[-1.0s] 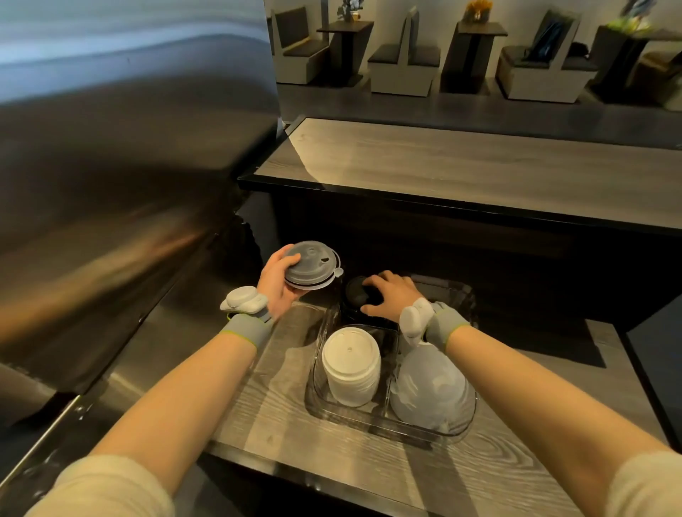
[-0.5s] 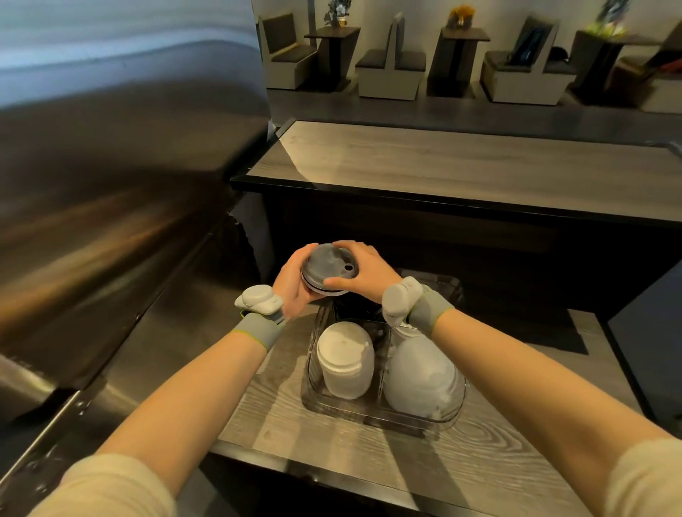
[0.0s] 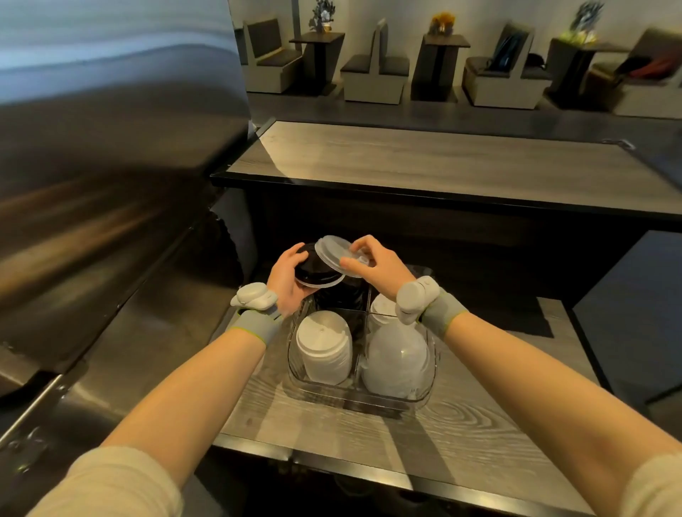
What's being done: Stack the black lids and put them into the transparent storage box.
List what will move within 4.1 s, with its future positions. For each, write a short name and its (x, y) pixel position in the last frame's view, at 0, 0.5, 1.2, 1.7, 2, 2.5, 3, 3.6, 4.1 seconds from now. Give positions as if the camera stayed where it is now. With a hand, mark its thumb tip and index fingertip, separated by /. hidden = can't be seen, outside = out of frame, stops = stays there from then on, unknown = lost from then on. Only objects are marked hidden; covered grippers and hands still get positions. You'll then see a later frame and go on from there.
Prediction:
translucent plastic lid: (341, 255) (397, 342) stops
black cup lid: (314, 268) (340, 268) (351, 261) (342, 262) (334, 281) (345, 299) (345, 299) (345, 299) hidden
white cup lid: (319, 284) (345, 289) (346, 283) (304, 257) (288, 252) (330, 259) (389, 264) (396, 305) hidden
translucent plastic lid: hidden hidden hidden hidden hidden hidden (350, 262) (359, 268) (392, 306)
left hand: (305, 254)/(308, 245) (331, 262)/(329, 252) (329, 251)/(346, 254) (296, 255)/(291, 241) (279, 249)/(274, 239) (317, 241)/(324, 241) (339, 250)/(339, 241) (348, 254)/(343, 243) (370, 265)/(359, 255)
right hand: (340, 260)/(347, 251) (403, 362)/(403, 337) (351, 268)/(362, 242) (345, 239)/(357, 231) (328, 288)/(344, 259) (322, 272)/(332, 236) (385, 269)/(393, 248) (388, 276)/(391, 270) (389, 324)/(387, 281)

